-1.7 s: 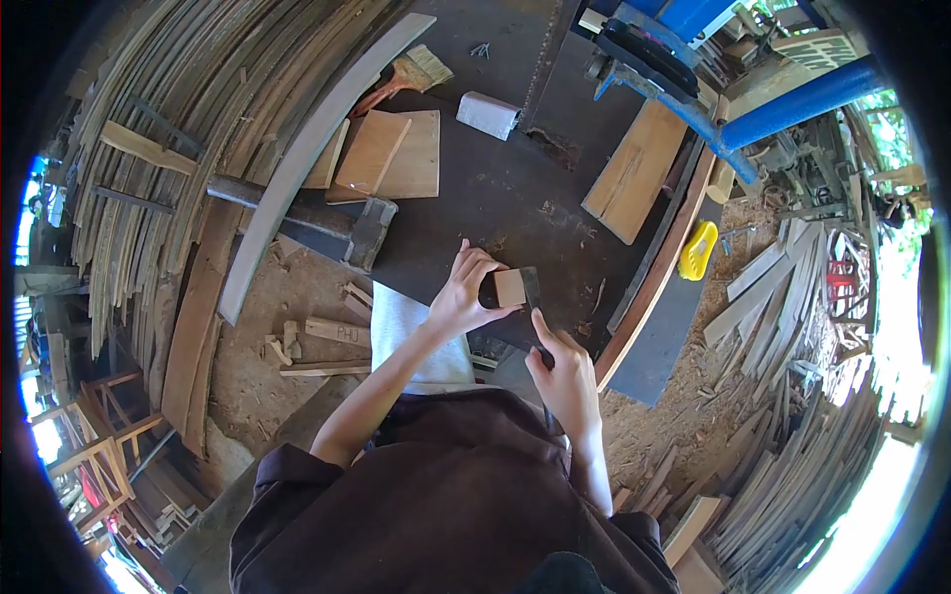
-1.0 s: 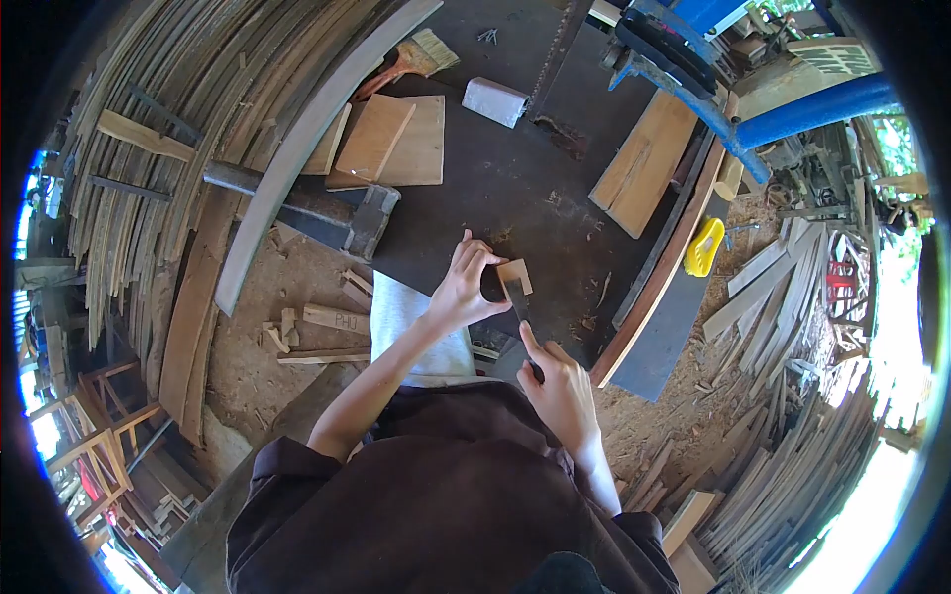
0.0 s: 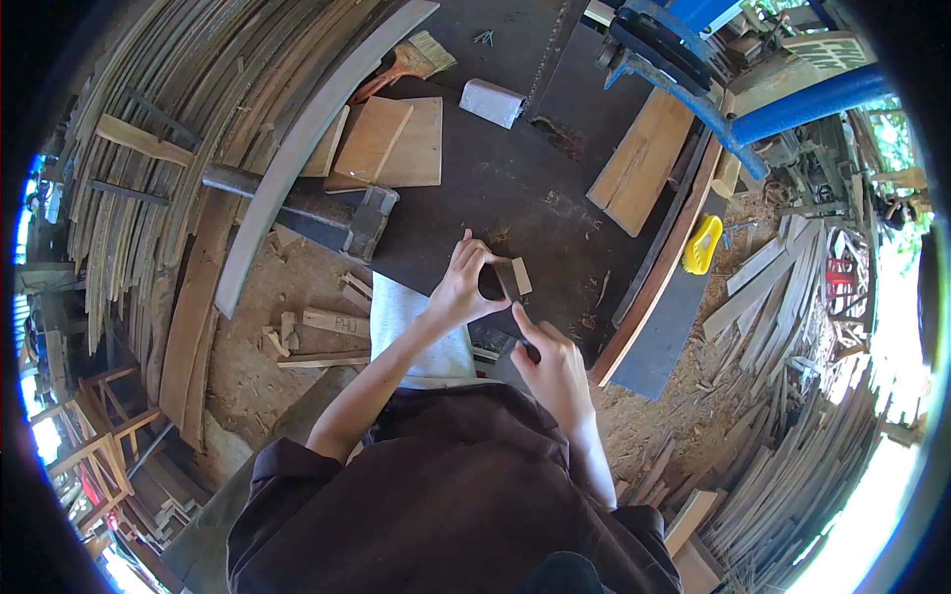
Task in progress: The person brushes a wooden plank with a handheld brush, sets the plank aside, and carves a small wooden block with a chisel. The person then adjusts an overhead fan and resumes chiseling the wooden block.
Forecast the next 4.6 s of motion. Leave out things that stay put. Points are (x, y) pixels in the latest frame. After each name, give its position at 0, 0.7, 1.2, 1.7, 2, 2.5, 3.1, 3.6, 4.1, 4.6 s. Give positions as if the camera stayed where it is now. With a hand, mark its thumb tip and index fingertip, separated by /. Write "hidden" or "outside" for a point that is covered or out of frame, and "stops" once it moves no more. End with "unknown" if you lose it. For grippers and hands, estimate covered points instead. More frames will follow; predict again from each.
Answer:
chisel with wooden handle: (525, 333) (534, 362) (530, 356) (528, 343) (527, 343) (535, 355) (523, 353) (586, 353) (543, 334) (540, 345)
left hand: (506, 299)/(496, 263) (506, 296)/(503, 263) (503, 296)/(496, 271) (506, 298)/(499, 273) (506, 297)/(500, 272) (507, 295)/(498, 268) (502, 292)/(497, 268) (523, 281)/(516, 248) (515, 284)/(515, 250) (513, 283)/(515, 249)
right hand: (524, 350)/(520, 308) (529, 383)/(532, 338) (525, 377)/(528, 332) (521, 363)/(523, 320) (520, 362)/(522, 320) (530, 375)/(530, 331) (516, 368)/(516, 329) (575, 373)/(588, 328) (537, 352)/(539, 309) (531, 361)/(534, 318)

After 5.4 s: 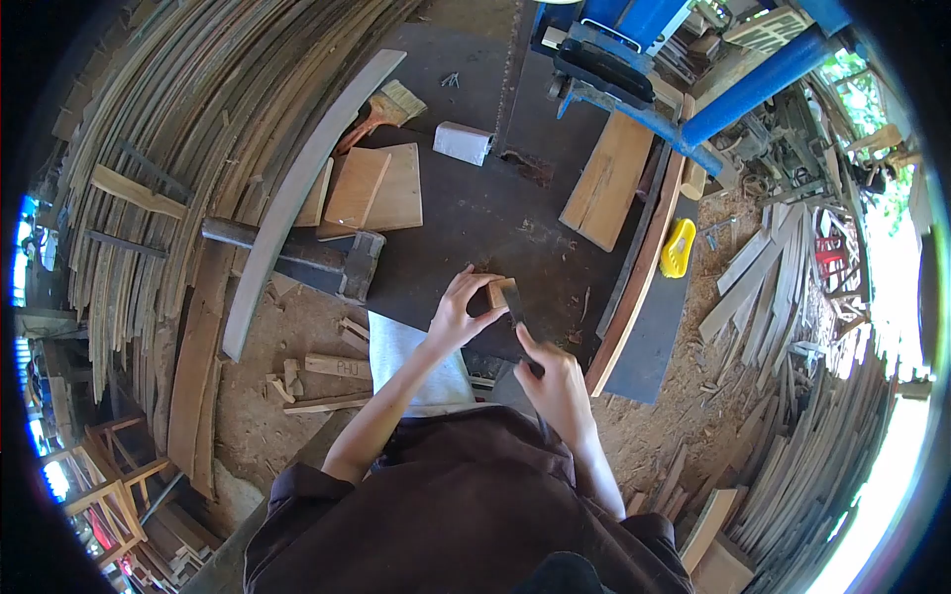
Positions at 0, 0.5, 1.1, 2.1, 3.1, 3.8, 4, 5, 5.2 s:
chisel with wooden handle: (529, 349) (525, 367) (525, 366) (536, 372) (522, 357) (521, 355) (519, 352) (519, 354) (523, 360)
right hand: (524, 367)/(523, 328) (523, 387)/(517, 345) (519, 375)/(515, 344) (535, 384)/(528, 353) (519, 367)/(514, 337) (520, 367)/(514, 337) (519, 363)/(511, 332) (520, 364)/(511, 334) (521, 371)/(514, 341)

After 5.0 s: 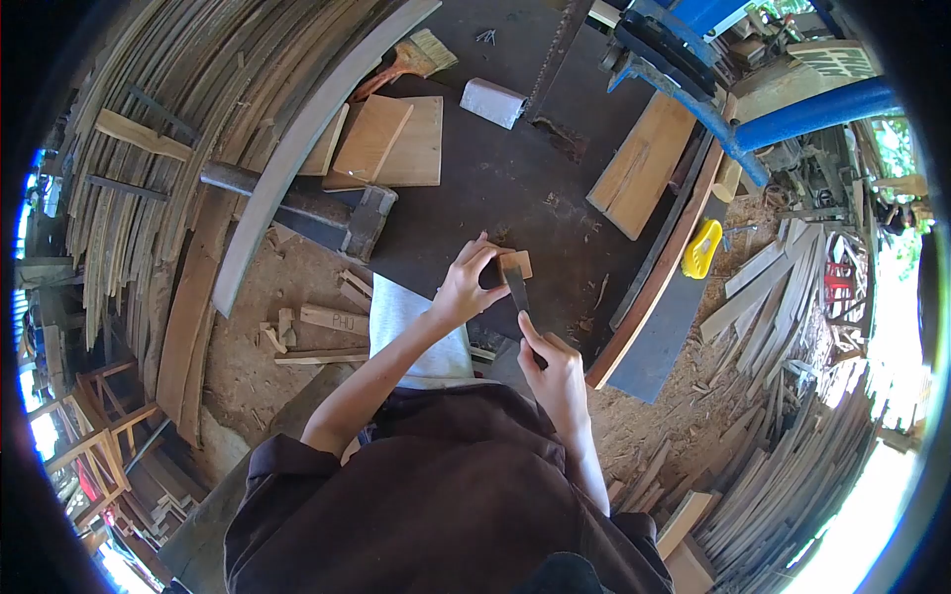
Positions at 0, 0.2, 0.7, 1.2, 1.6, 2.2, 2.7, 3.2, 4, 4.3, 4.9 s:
small wooden block: (514, 267) (515, 269) (514, 269) (514, 270) (517, 267) (493, 278) (505, 287) stops
chisel with wooden handle: (529, 337) (533, 344) (534, 346) (535, 349) (570, 355) (625, 377) (625, 341) (617, 312) (602, 301) (596, 302) (603, 292)
left hand: (506, 285)/(503, 256) (505, 285)/(503, 257) (504, 286)/(502, 258) (505, 286)/(502, 258) (521, 284)/(518, 243) (501, 303)/(513, 250) (500, 309)/(512, 269) (496, 298)/(504, 262) stops
right hand: (528, 348)/(524, 315) (528, 356)/(526, 323) (531, 356)/(528, 324) (530, 355)/(526, 325) (563, 362)/(573, 329) (679, 389)/(628, 361) (605, 323)/(640, 300) (615, 279)/(607, 298) (591, 278)/(590, 292) (580, 282)/(581, 291) (594, 264)/(591, 277)

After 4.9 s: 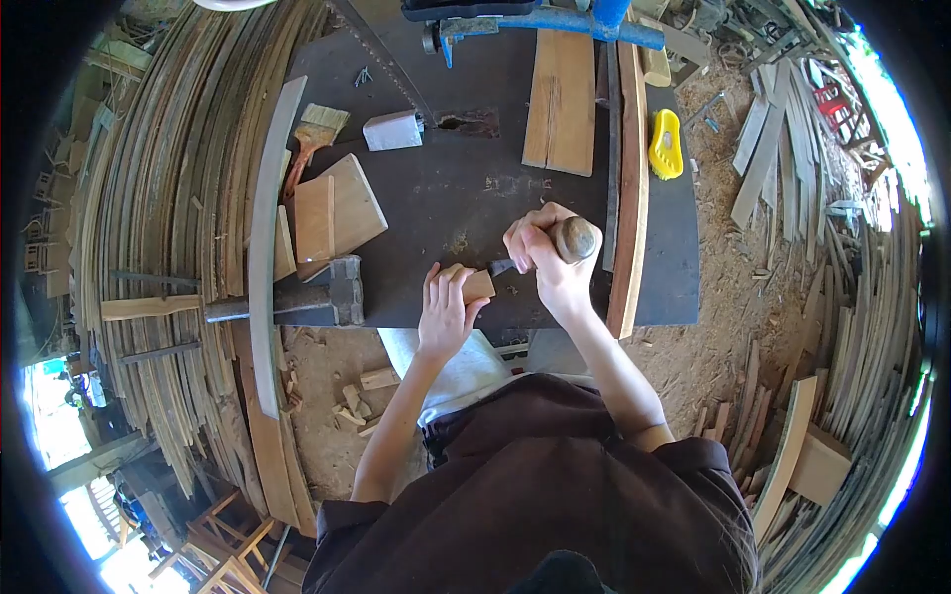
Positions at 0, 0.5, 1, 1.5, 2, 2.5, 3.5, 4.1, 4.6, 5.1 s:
chisel with wooden handle: (542, 252) (532, 261) (534, 258) (534, 257) (531, 262) (530, 269) (559, 313) (622, 352) (619, 348) (620, 343)
white portable fan with round display: (233, 1) (233, 1) (233, 1) (233, 1) (233, 1) (233, 1) (233, 1) outside outside outside
left hand: (488, 298)/(468, 268) (487, 299)/(467, 269) (486, 298)/(468, 269) (488, 297)/(468, 268) (487, 297)/(467, 269) (487, 298)/(466, 271) (392, 248)/(339, 216) outside outside outside
right hand: (518, 232)/(523, 245) (498, 249)/(504, 254) (505, 243)/(509, 254) (506, 244)/(507, 251) (504, 250)/(508, 258) (504, 252)/(512, 267) (516, 300)/(523, 308) (594, 342)/(599, 351) stops

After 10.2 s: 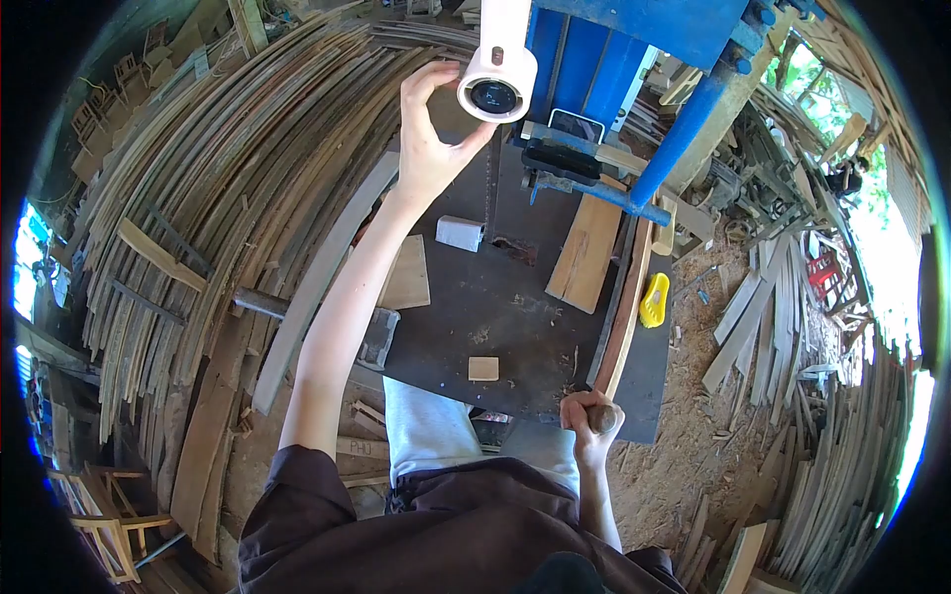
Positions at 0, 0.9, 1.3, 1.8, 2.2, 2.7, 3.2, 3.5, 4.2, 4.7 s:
chisel with wooden handle: (591, 411) (593, 412) (597, 412) (602, 414) (602, 413) (603, 411) (609, 411) (612, 409) (601, 424) (597, 431)
left hand: (491, 120)/(454, 71) (489, 121)/(448, 70) (495, 120)/(451, 69) (501, 123)/(452, 69) (502, 123)/(452, 68) (499, 121)/(445, 64) (485, 182)/(427, 132) (502, 388)/(489, 334) (490, 383)/(478, 359) (491, 383)/(479, 358)
right hand: (571, 403)/(568, 407) (570, 404)/(570, 408) (575, 404)/(574, 408) (581, 404)/(580, 409) (582, 404)/(580, 410) (583, 405)/(581, 408) (589, 401)/(588, 406) (592, 401)/(593, 406) (581, 415)/(584, 424) (573, 424)/(576, 427)

